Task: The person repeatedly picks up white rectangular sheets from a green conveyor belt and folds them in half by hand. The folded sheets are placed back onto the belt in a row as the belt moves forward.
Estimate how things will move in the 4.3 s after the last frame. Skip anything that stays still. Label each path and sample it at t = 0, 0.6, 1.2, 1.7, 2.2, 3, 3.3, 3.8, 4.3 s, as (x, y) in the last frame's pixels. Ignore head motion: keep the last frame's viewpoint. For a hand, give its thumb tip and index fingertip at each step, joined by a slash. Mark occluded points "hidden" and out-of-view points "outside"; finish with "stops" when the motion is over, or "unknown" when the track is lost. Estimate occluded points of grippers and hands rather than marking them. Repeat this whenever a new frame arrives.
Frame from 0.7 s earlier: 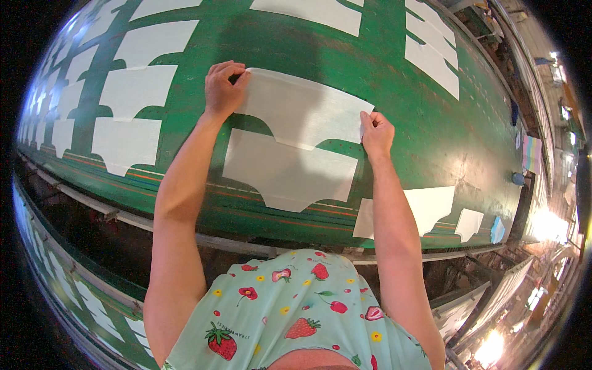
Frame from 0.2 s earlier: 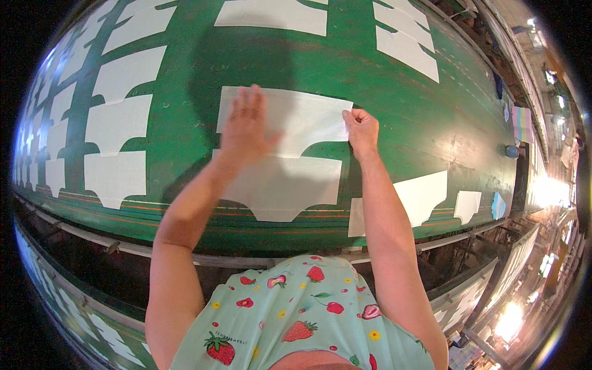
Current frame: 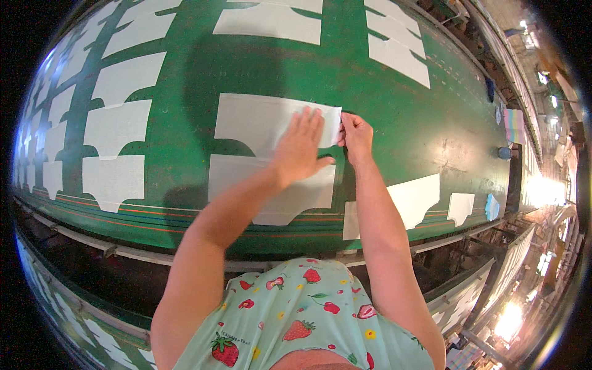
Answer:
white fabric sheet: (351, 222) (351, 222) (351, 222) (369, 211) (364, 201) (286, 93) (282, 74) (285, 71) (283, 68)
stack of white fabric sheets: (413, 198) (405, 198) (410, 191) (423, 198) (432, 183) stops
left hand: (329, 157)/(320, 117) (236, 124)/(216, 97) (338, 203)/(336, 174) (358, 197)/(354, 173) (315, 194)/(319, 185) (228, 72)/(227, 76) (223, 58)/(220, 59) (240, 60)/(226, 47) (365, 123)/(362, 96)
right hand: (343, 116)/(339, 118) (422, 189)/(419, 187) (406, 198)/(409, 197) (399, 206)/(401, 202) (411, 205)/(416, 201) (342, 92)/(340, 95) (335, 74)/(336, 83) (336, 70)/(336, 76) (383, 107)/(379, 103)

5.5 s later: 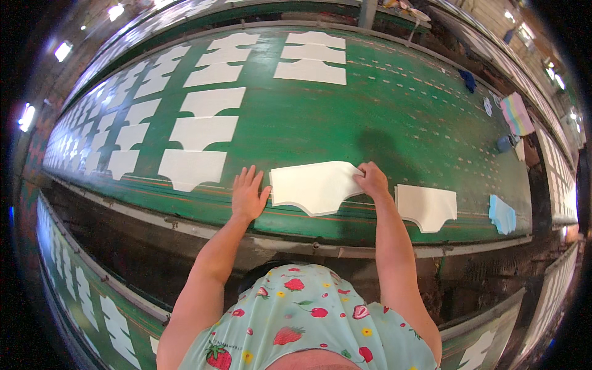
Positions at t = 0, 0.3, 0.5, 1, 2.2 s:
stack of white fabric sheets: (314, 186) (314, 187) (309, 187) (332, 200) (462, 221)
left hand: (269, 188)/(260, 171) (270, 187)/(261, 171) (271, 188)/(262, 172) (296, 187)/(296, 182) (422, 240)/(431, 219)
right hand: (354, 177)/(358, 172) (357, 179)/(362, 175) (353, 184)/(359, 178) (344, 205)/(346, 201) (463, 207)/(463, 208)

